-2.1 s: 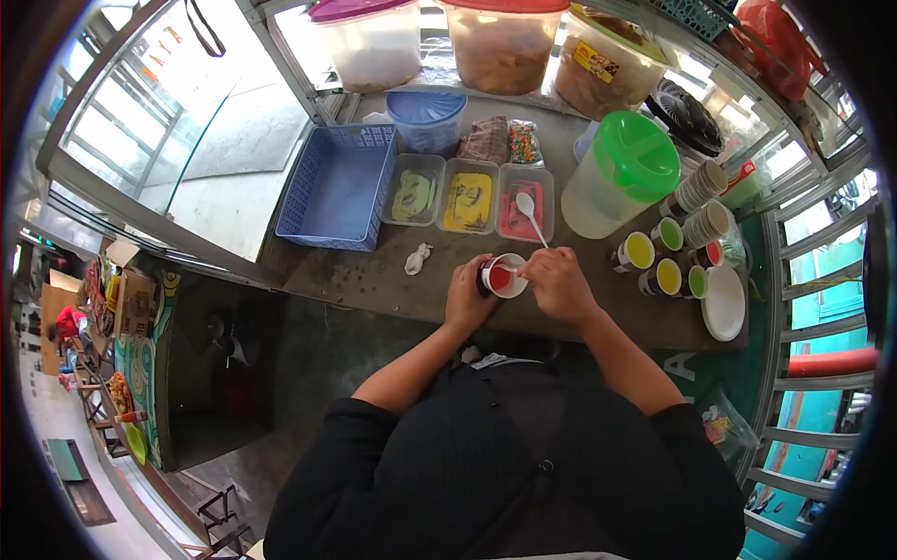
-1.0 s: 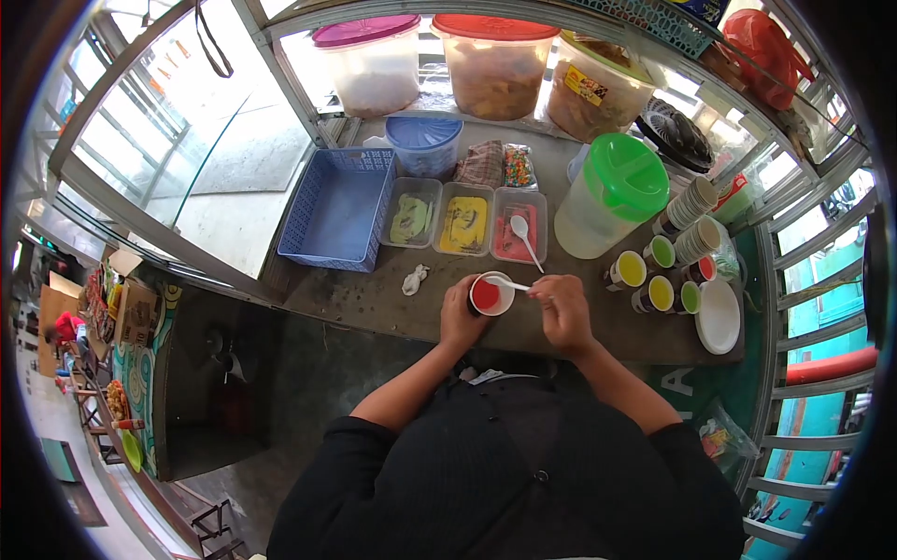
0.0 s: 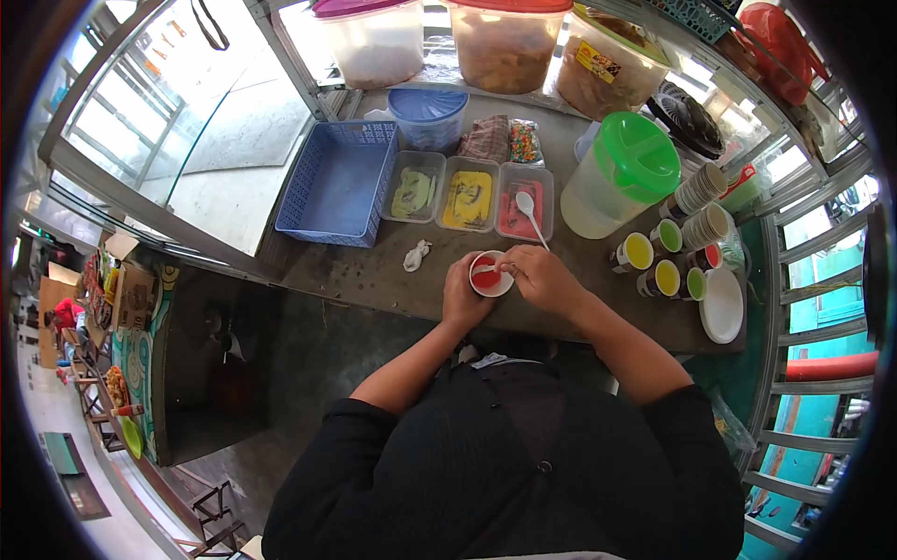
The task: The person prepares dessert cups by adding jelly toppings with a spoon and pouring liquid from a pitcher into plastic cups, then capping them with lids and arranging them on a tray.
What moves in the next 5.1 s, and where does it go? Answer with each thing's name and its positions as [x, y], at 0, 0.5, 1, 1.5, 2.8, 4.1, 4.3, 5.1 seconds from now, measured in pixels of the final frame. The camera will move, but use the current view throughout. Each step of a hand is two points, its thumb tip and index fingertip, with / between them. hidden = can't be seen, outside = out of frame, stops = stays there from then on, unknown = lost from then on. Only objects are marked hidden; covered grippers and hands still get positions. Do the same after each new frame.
paper cup with red mixture: [489, 274] [487, 276] [476, 265] [474, 259] [480, 258] [476, 264] stops
small white plastic spoon: [489, 267] [490, 266] [480, 251] [476, 246] [481, 245] [479, 238] [480, 239] [483, 254]
large white plastic spoon: [531, 216] [531, 216] [531, 216] [527, 202] [546, 225] [506, 254] [503, 258] [546, 209]
left hand: [494, 286]/[478, 254] [498, 287]/[474, 255] [500, 278]/[467, 251] [495, 274]/[467, 250] [496, 278]/[461, 244] [494, 282]/[465, 246] stops
right hand: [507, 271]/[502, 267] [492, 260]/[489, 253] [540, 246]/[550, 241] [547, 223]/[550, 220] [577, 248]/[576, 250] [548, 271]/[547, 270] [548, 274]/[547, 273] [573, 243]/[571, 242]

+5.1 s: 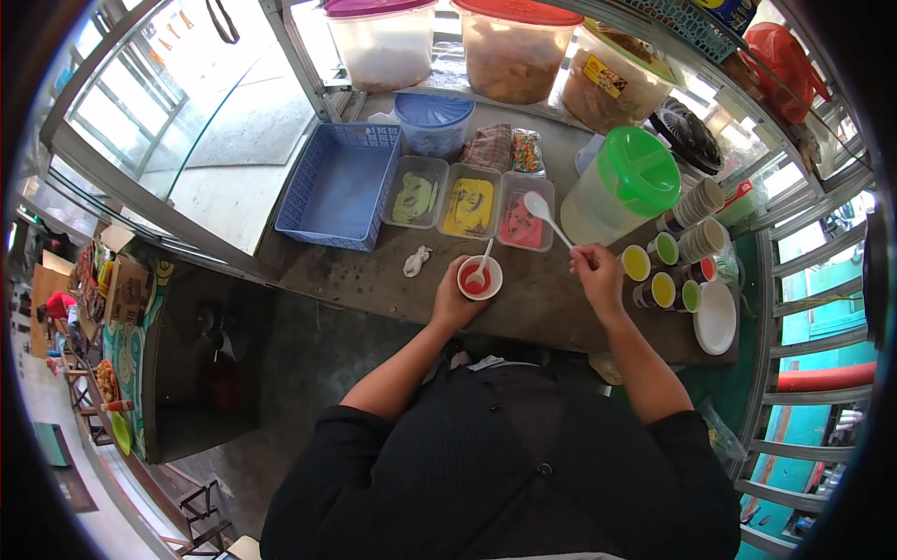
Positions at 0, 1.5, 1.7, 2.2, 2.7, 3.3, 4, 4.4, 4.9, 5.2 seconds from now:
paper cup with red mixture: [479, 277] [490, 280] [487, 277] [481, 275] [483, 279] [486, 282] stops
small white plastic spoon: [484, 262] [514, 278] [517, 274] [512, 267] [489, 289] [496, 289] [507, 284] [489, 294] [501, 302] [504, 294]
large white plastic spoon: [548, 220] [530, 235] stops
right hand: [573, 254]/[572, 253] [541, 269]/[532, 272] [546, 263]/[536, 267] [548, 257]/[539, 260] [514, 313]/[502, 306] [521, 310]/[508, 301] [529, 297]/[518, 287] [515, 323]/[499, 316] [528, 322]/[516, 314] [530, 306]/[520, 298]

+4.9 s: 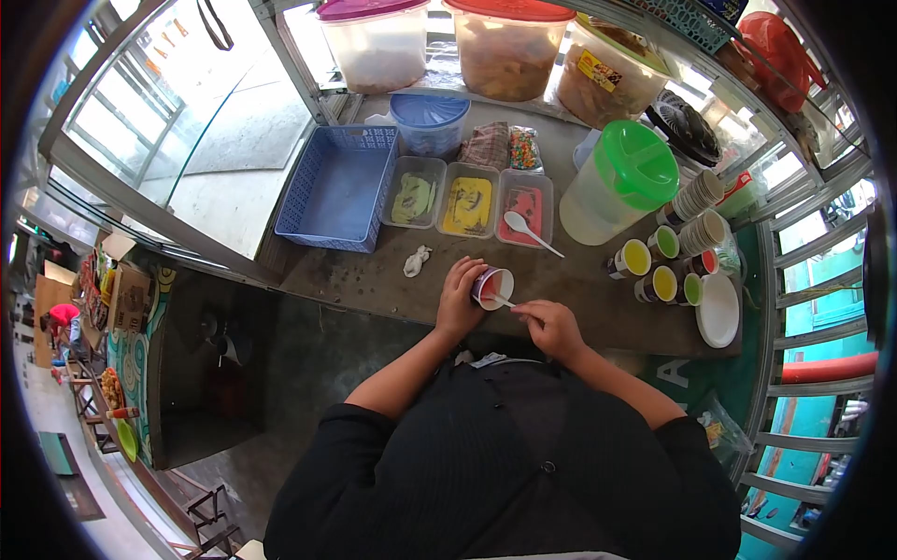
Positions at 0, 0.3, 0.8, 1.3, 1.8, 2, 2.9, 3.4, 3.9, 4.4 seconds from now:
small white plastic spoon: [502, 300] [504, 291] [504, 273] [505, 268] [514, 285] [516, 292] [516, 265] [509, 277] [509, 272] [498, 275]
right hand: [529, 319]/[517, 311] [530, 302]/[521, 295] [533, 278]/[523, 272] [529, 273]/[522, 261] [530, 281]/[525, 278] [533, 288]/[527, 287] [545, 260]/[531, 261] [523, 276]/[517, 274] [531, 275]/[524, 269] [593, 242]/[589, 231]

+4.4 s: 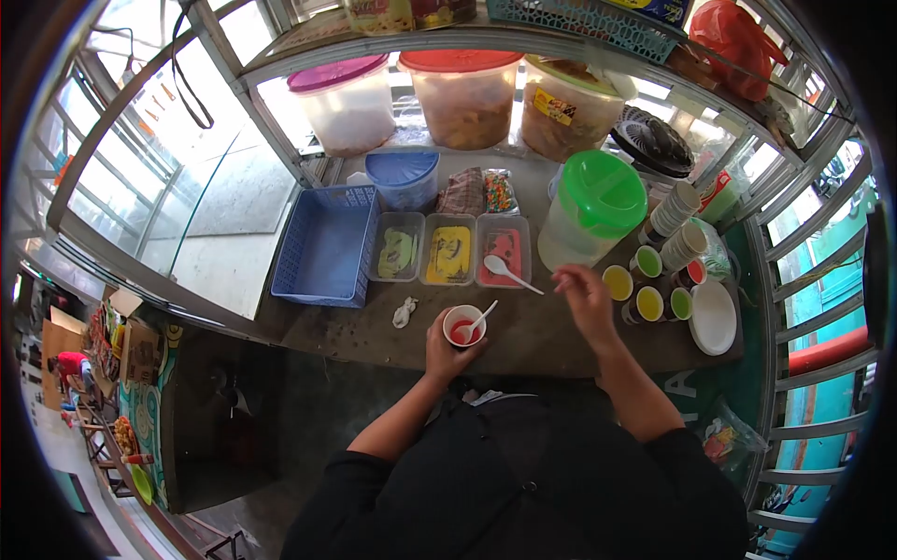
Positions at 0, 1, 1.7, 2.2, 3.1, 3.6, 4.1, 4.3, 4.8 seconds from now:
paper cup with red mixture: [464, 328] [557, 316] [540, 322] [526, 330] [516, 359] [514, 363] stops
small white plastic spoon: [479, 319] [572, 304] [555, 309] [537, 324] [531, 359] [526, 364] [524, 369] [529, 367] [536, 365]
clear pitcher with green lid: [593, 211] [588, 210] [583, 220] [566, 253] [551, 290] [548, 297] stops
left hand: [481, 339]/[451, 309] [572, 333]/[553, 299] [561, 336]/[534, 305] [550, 337]/[512, 313] [543, 368]/[506, 337] [541, 375]/[504, 342] stops
right hand: [563, 278]/[559, 268] [617, 159]/[617, 152] [613, 181]/[621, 172] [593, 221]/[604, 204] [561, 283]/[574, 262] [552, 299]/[562, 279] [545, 306]/[554, 286] [545, 303]/[553, 283] [548, 292]/[558, 271]

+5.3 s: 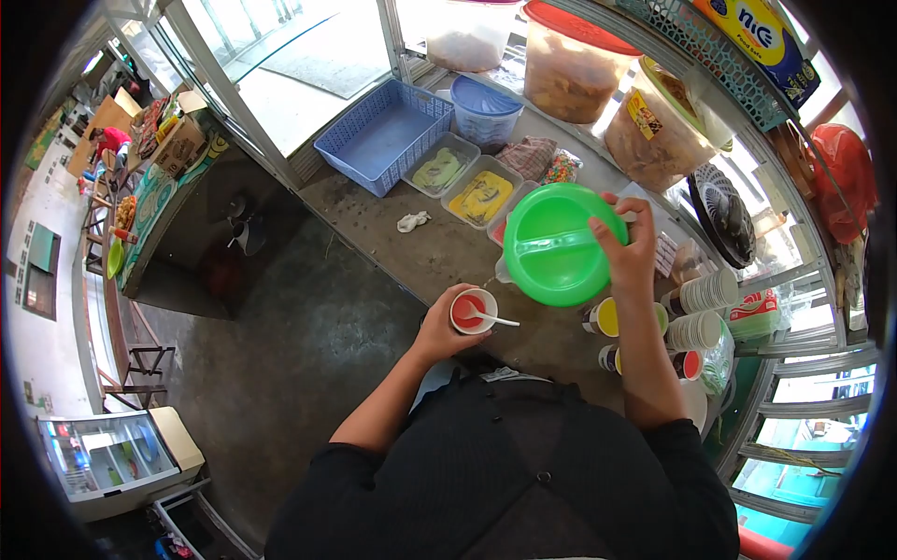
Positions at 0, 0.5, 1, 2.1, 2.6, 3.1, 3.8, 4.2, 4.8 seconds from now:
paper cup with red mixture: [472, 311] [506, 288] [501, 291] [520, 289] stops
small white plastic spoon: [489, 318] [525, 298] [519, 298] [535, 298] stops
large white plastic spoon: [520, 237] [520, 237] [520, 237] [520, 237] [524, 217] [446, 176] [446, 178] [449, 183] [454, 178]
clear pitcher with green lid: [563, 245] [623, 231] stops
clear rectangular container of red paste: [507, 218] [507, 218] [507, 218] [526, 212] [529, 190] [451, 156] [447, 156] [457, 165] [462, 178]
left hand: [486, 334]/[472, 289] [518, 312]/[506, 266] [510, 315]/[501, 271] [507, 241]/[508, 256] [503, 217]/[507, 230] [426, 178]/[428, 189] [433, 184]/[437, 204] [433, 187]/[437, 200] [448, 162]/[446, 170]
right hand: [593, 222]/[615, 211] [672, 207]/[682, 201] [679, 203]/[687, 198] [610, 339]/[632, 337] [585, 331]/[607, 327] [574, 303]/[595, 295] [571, 311]/[590, 304] [571, 309]/[588, 301] [573, 321]/[591, 313]

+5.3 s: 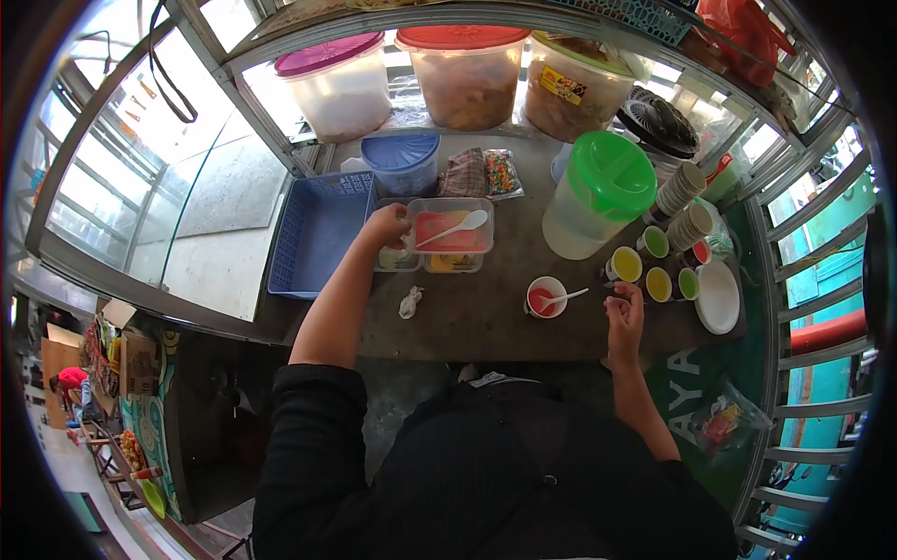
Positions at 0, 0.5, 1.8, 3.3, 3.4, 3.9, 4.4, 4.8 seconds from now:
paper cup with red mixture: [545, 297] [545, 297] [525, 294] [503, 331] [503, 330] [503, 333] [502, 334] [499, 325]
small white plastic spoon: [563, 297] [563, 297] [542, 289] [504, 330] [503, 330] [503, 335] [502, 336] [511, 323]
clear pitcher with green lid: [600, 193] [600, 193] [596, 217] [539, 269] [536, 269] [536, 269] [535, 271] [545, 261]
left hand: [409, 227]/[407, 214] [404, 215]/[387, 201] [545, 316]/[524, 276] [514, 347]/[502, 307] [513, 349]/[503, 306] [513, 352]/[505, 308] [513, 353]/[504, 310] [512, 348]/[497, 305]
right hand: [608, 300]/[617, 284] [624, 268]/[632, 254] [620, 180]/[622, 160] [546, 261]/[558, 247] [544, 263]/[554, 248] [544, 264]/[553, 249] [542, 267]/[548, 249] [561, 243]/[570, 226]

